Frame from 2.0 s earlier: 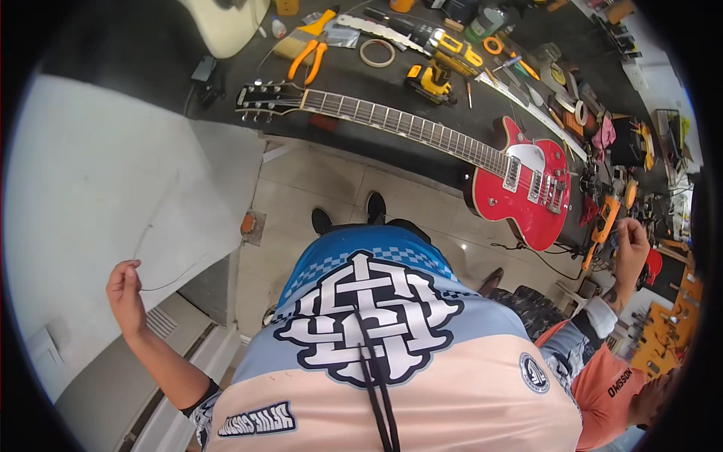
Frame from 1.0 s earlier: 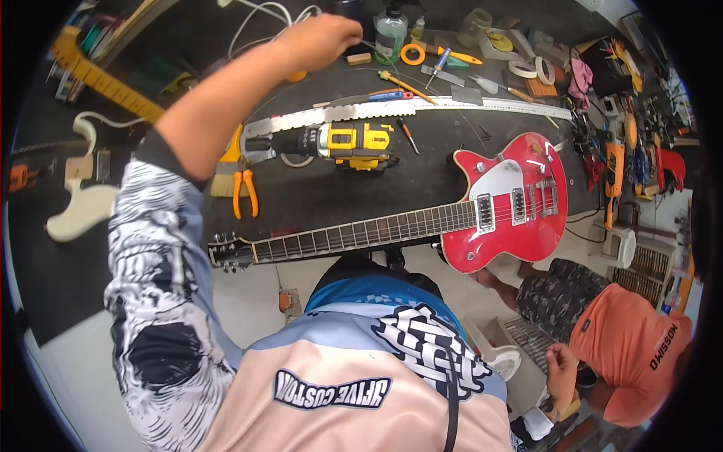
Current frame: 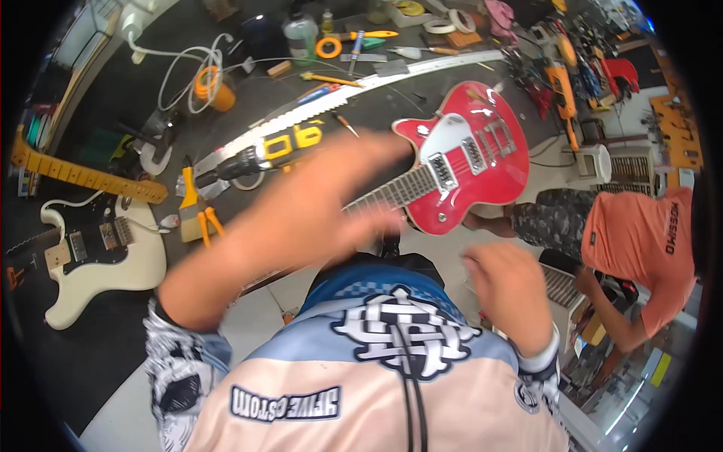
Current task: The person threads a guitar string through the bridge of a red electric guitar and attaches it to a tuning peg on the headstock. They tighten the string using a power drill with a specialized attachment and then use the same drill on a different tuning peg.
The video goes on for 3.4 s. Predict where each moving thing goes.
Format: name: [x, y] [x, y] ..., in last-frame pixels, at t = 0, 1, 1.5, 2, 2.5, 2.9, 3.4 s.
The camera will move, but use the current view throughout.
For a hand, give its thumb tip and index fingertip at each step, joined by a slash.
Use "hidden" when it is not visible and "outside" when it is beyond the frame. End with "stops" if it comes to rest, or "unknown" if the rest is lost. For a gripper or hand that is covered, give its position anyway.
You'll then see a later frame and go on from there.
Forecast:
long thin guitar string: [465, 260] [449, 293] [394, 319] [386, 323] [364, 306] [388, 257] [385, 226]
left hand: [381, 204]/[395, 134] [314, 380]/[310, 377] [270, 358]/[271, 355] [262, 366]/[263, 360] [212, 344]/[209, 339] [179, 316]/[176, 313] [179, 291]/[178, 289]
right hand: [473, 266]/[474, 259] [540, 218]/[536, 214] [573, 182]/[568, 170] [618, 218]/[617, 204] [570, 235]/[568, 227] [545, 197]/[544, 192] [521, 142]/[520, 139]

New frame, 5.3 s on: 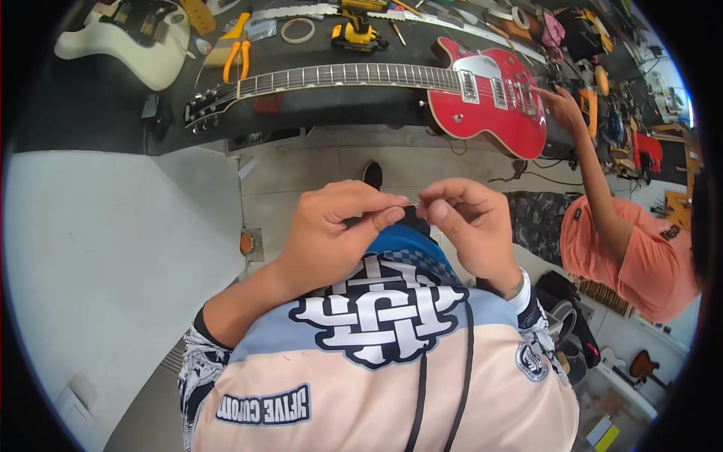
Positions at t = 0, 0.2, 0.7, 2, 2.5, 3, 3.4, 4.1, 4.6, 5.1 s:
long thin guitar string: [411, 205] [420, 224] [432, 231] [483, 211] [475, 227] [477, 229] [475, 229] [493, 203] [523, 175] [524, 151]
left hand: [395, 213]/[401, 200] [401, 234]/[408, 222] [427, 230]/[423, 227] [477, 214]/[476, 208] [470, 226]/[473, 220] [472, 230]/[474, 225] [471, 229]/[473, 224] [489, 207]/[488, 202] [520, 177]/[516, 174] [523, 153]/[517, 148]
right hand: [427, 208]/[426, 183] [427, 221]/[416, 219] [443, 231]/[434, 230] [491, 213]/[477, 215] [481, 226]/[470, 226] [482, 232]/[473, 232] [480, 230]/[472, 230] [499, 201]/[490, 206] [532, 181]/[535, 167] [530, 153]/[532, 143]

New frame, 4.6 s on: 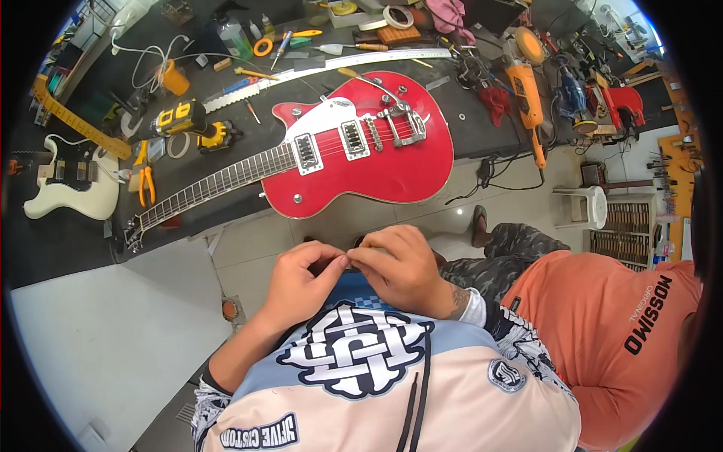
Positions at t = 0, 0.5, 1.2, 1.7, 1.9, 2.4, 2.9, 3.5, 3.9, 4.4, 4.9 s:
long thin guitar string: [347, 259] [363, 216] [431, 162] [438, 145] [447, 159] [436, 155] [432, 140] [423, 141] [425, 137] [426, 136] [431, 136]
left hand: [345, 260]/[344, 256] [360, 221]/[361, 213] [419, 164]/[418, 163] [430, 136]/[425, 135] [428, 135]/[424, 132] [422, 141]/[419, 146] [422, 139]/[415, 138] [422, 149]/[417, 144] [422, 138]/[402, 128] [424, 135]/[406, 131] [429, 136]/[404, 130]
right hand: [362, 262]/[357, 246] [374, 216]/[369, 204] [433, 148]/[432, 143] [439, 134]/[443, 129] [436, 136]/[440, 133] [433, 139]/[431, 130] [426, 127]/[424, 123] [417, 125]/[416, 122] stops

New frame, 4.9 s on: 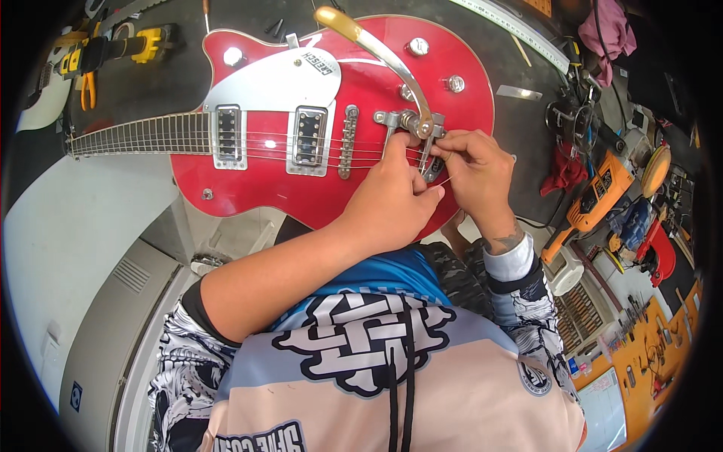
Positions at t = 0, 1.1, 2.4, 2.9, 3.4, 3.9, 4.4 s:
long thin guitar string: [445, 182] [408, 184] [185, 263] [321, 254] [455, 213] [570, 208] [576, 223]
left hand: [439, 188]/[415, 141] [355, 203]/[351, 197] [96, 245]/[96, 240] [124, 197]/[132, 190] [170, 130]/[181, 123] [405, 98]/[408, 89] [424, 125]/[426, 125]
right hand: [444, 146]/[443, 141] [453, 167]/[450, 163] [270, 303]/[272, 307] [545, 357]/[545, 329] [605, 355]/[604, 324] [669, 280]/[669, 251] [675, 305]/[672, 276]

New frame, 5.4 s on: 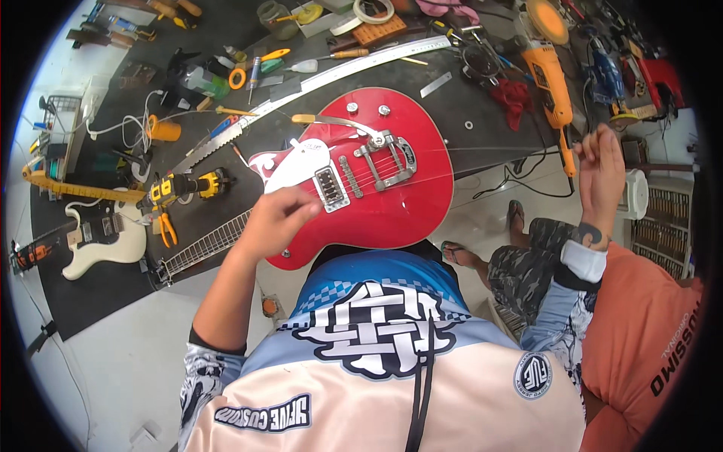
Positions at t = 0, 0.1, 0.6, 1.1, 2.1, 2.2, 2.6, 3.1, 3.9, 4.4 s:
long thin guitar string: [452, 180] [444, 183] [449, 201] [465, 161] [475, 174] [474, 175] [476, 174] [467, 178] [467, 174] [474, 167]
left hand: [317, 205]/[317, 203] [309, 221]/[310, 221] [341, 195]/[344, 193] [346, 154]/[356, 152] [375, 146]/[376, 146] [375, 146]/[377, 146] [375, 143]/[377, 145] [373, 142]/[379, 143] [369, 145]/[372, 146] [360, 153]/[394, 149]
right hand: [607, 132]/[593, 124] [603, 148]/[590, 141] [568, 195]/[566, 205] [583, 164]/[575, 164] [585, 175]/[578, 170] [584, 176]/[577, 171] stops

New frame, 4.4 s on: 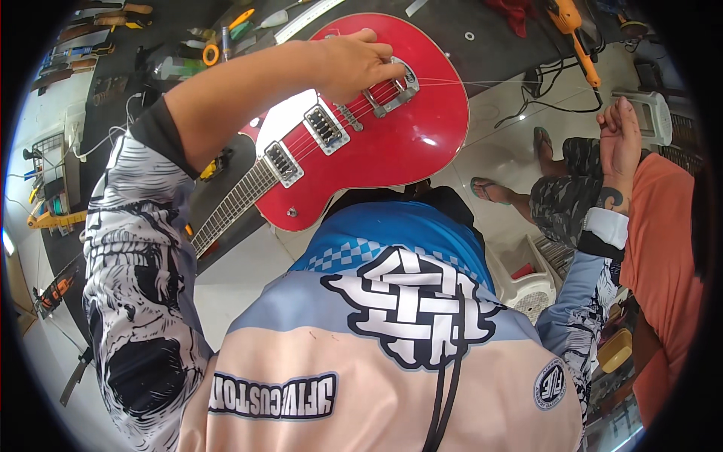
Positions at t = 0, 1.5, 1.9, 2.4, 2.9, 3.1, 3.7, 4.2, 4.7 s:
long thin guitar string: [491, 82] [483, 80] [471, 68] [444, 43] [404, 54] [396, 66] [366, 76] [305, 124] [253, 169]
left hand: [352, 86]/[392, 74] [334, 96]/[337, 90] [342, 77]/[344, 71] [326, 81]/[313, 55] [258, 126]/[238, 105] [252, 151]/[237, 133] [215, 193]/[200, 176] [222, 212]/[210, 195] [207, 225]/[200, 236]
right hand: [623, 99]/[615, 96] [621, 92]/[613, 89] [619, 52]/[610, 42] outside outside outside outside outside [372, 62]/[345, 43]

